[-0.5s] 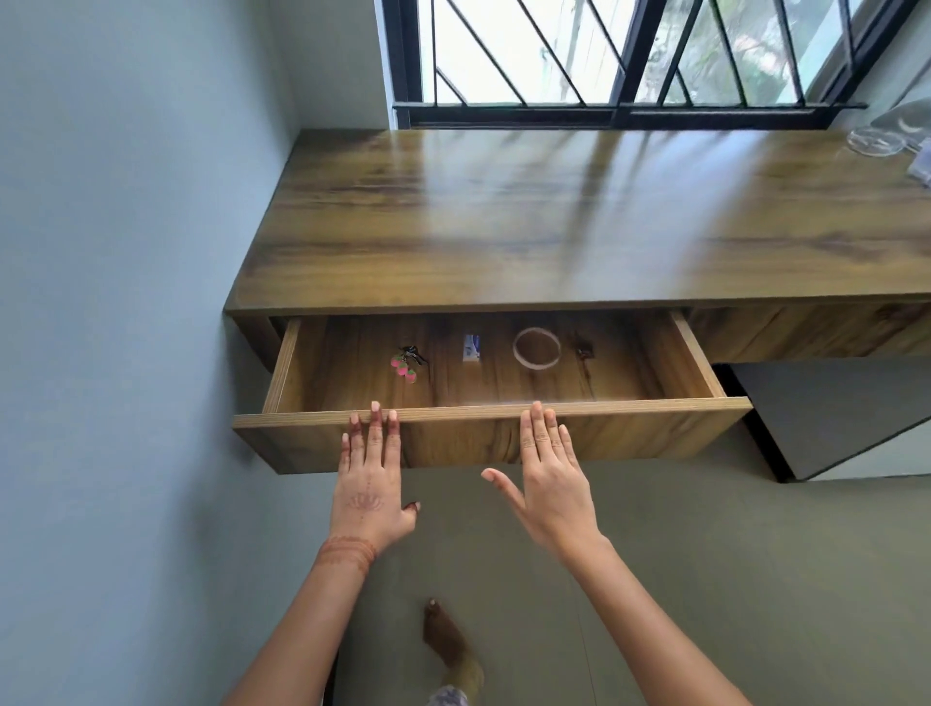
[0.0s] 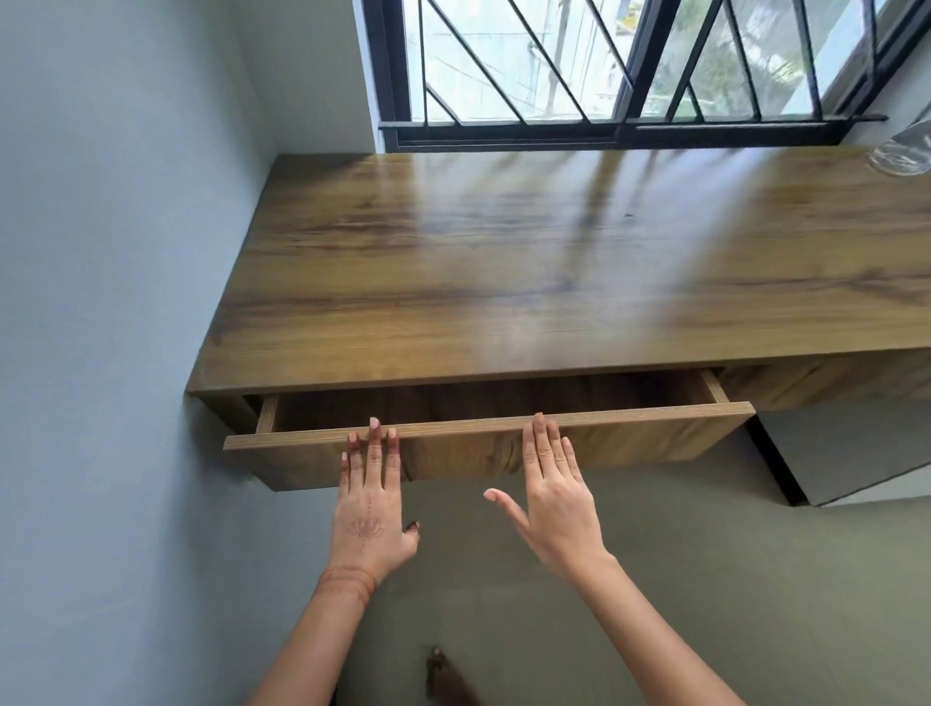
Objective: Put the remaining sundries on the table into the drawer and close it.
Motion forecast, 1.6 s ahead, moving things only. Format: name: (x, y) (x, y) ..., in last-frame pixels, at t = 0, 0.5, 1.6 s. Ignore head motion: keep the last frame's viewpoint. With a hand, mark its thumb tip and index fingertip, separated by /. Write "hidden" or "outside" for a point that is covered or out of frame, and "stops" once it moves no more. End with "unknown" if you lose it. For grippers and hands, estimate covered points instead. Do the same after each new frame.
wooden desk drawer: (473, 447) (463, 416) (457, 403)
left hand: (420, 547)/(386, 434) (413, 492)/(387, 393) (390, 416)/(379, 342)
right hand: (490, 479)/(535, 428) (491, 436)/(527, 393) (517, 396)/(537, 334)

